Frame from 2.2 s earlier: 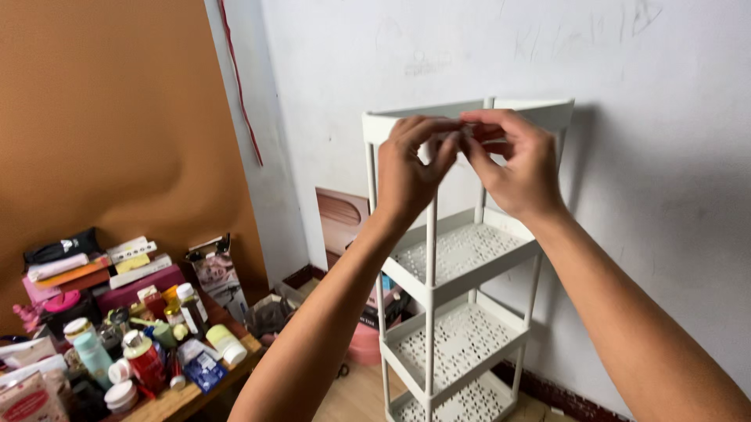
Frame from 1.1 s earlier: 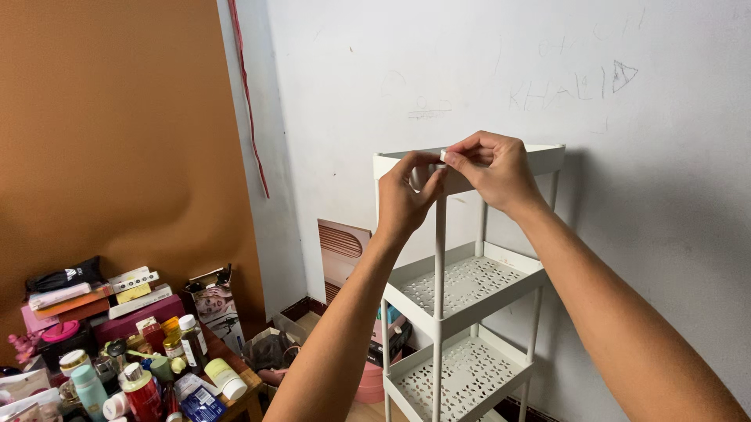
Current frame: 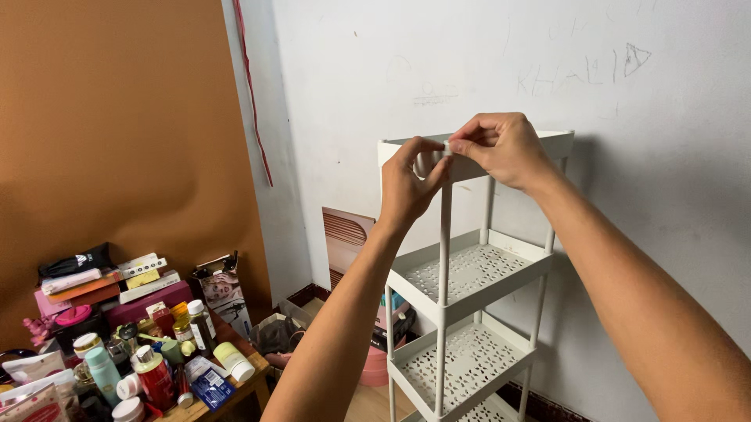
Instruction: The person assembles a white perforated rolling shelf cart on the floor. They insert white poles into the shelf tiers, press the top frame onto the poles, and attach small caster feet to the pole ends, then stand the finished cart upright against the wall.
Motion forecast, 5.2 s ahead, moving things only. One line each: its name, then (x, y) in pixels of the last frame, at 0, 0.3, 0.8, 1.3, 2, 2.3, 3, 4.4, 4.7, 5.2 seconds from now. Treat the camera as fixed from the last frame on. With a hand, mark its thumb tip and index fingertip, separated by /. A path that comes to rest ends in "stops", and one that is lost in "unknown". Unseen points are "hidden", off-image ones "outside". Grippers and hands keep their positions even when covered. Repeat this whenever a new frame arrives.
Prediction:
white four-tier perforated shelf cart: (469, 281) (469, 281) (469, 281) (469, 281) (469, 281) (469, 281) (469, 281) (466, 382) (464, 382) (468, 376)
left hand: (450, 160)/(438, 148) (450, 163)/(440, 143) (443, 189)/(444, 147) (437, 185)/(443, 148) (433, 184)/(439, 154) (442, 191)/(444, 151) (574, 400)/(571, 368) outside outside outside
right hand: (454, 145)/(454, 143) (457, 147)/(453, 144) (455, 192)/(454, 145) (454, 188)/(450, 148) (457, 185)/(454, 153) (464, 199)/(462, 152) unknown

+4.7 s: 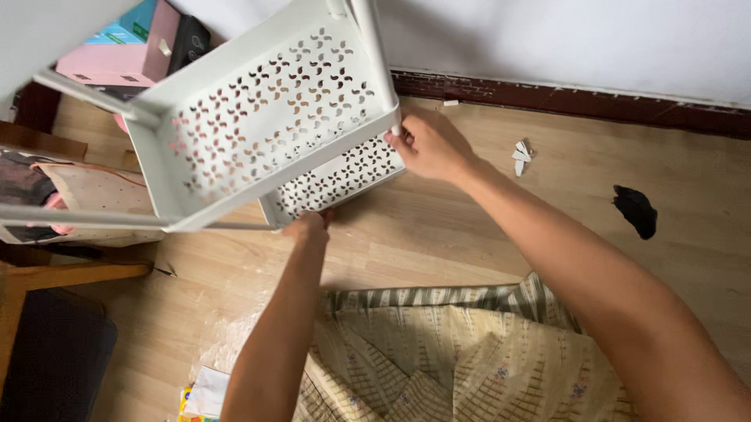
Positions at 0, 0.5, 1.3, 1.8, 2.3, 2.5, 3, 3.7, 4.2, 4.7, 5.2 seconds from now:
white four-tier perforated shelf cart: (258, 123) (258, 110) outside stops
small white plastic hook: (522, 150) (522, 150) (519, 160) (522, 97) outside outside hidden hidden hidden hidden hidden
left hand: (305, 207)/(288, 223) (295, 192)/(277, 195) (492, 193)/(495, 164) (501, 152)/(491, 117) (524, 30)/outside outside unknown
right hand: (386, 136)/(393, 138) (359, 185)/(368, 182) (521, 148)/(523, 149) (502, 113)/(509, 109) outside outside unknown

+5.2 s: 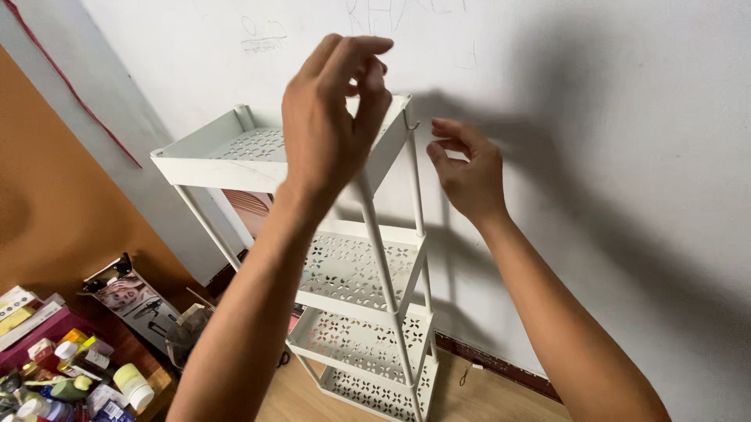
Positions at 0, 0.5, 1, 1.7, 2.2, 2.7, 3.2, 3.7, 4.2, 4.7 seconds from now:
small white plastic hook: outside outside outside outside outside (499, 363) (483, 266) (410, 88) (384, 95) (386, 103)
left hand: (376, 70)/(391, 52) (504, 312)/(509, 295) outside/(512, 412) outside outside (494, 375)/(493, 366) (483, 278)/(479, 267) (372, 95)/(381, 80) (355, 96)/(386, 79) (350, 101)/(390, 93)
right hand: (429, 146)/(432, 125) (496, 273)/(495, 267) (533, 400)/(531, 396) outside outside (502, 372)/(501, 352) (491, 270)/(483, 260) (418, 99)/(420, 85) (403, 105)/(395, 86) (398, 113)/(395, 97)

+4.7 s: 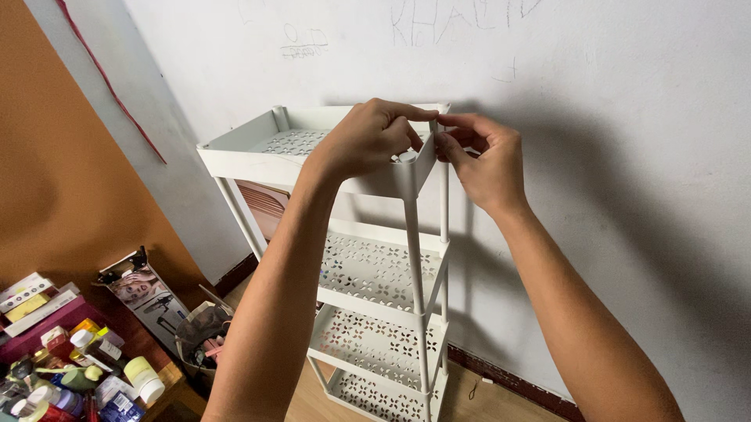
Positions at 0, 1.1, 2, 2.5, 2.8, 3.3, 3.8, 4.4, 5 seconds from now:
small white plastic hook: outside outside outside outside outside (522, 405) (508, 293) (450, 116) (425, 108)
left hand: (399, 123)/(432, 117) (453, 210)/(473, 196) outside outside outside (516, 417)/(521, 400) (513, 336)/(501, 293) (452, 200)/(448, 152) (415, 155)/(412, 87)
right hand: (438, 135)/(436, 121) (495, 208)/(499, 193) outside outside outside (522, 405)/(521, 391) (509, 305)/(511, 292) (457, 131)/(463, 105) (436, 118)/(431, 95)

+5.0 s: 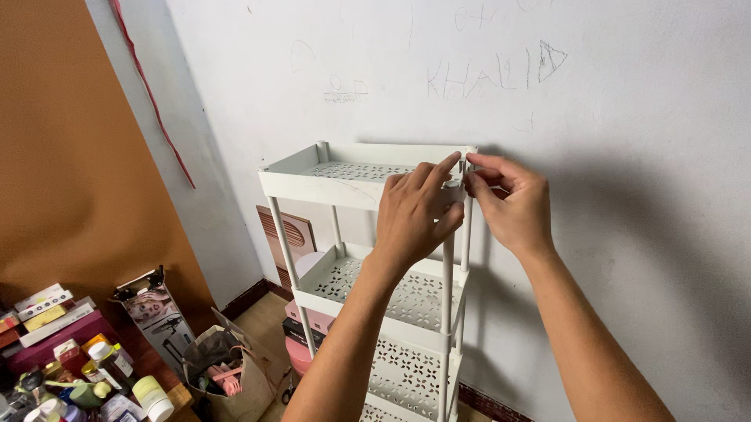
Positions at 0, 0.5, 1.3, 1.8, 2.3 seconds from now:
small white plastic hook: (464, 168) (464, 179) (464, 195) stops
left hand: (455, 204)/(458, 153) (453, 202)/(459, 170) (415, 231)/(405, 167) (379, 278)/(357, 219) (382, 294)/(361, 235)
right hand: (471, 176)/(468, 158) (469, 189)/(464, 170) (452, 221)/(465, 173) (404, 273)/(414, 216) (412, 291)/(425, 232)

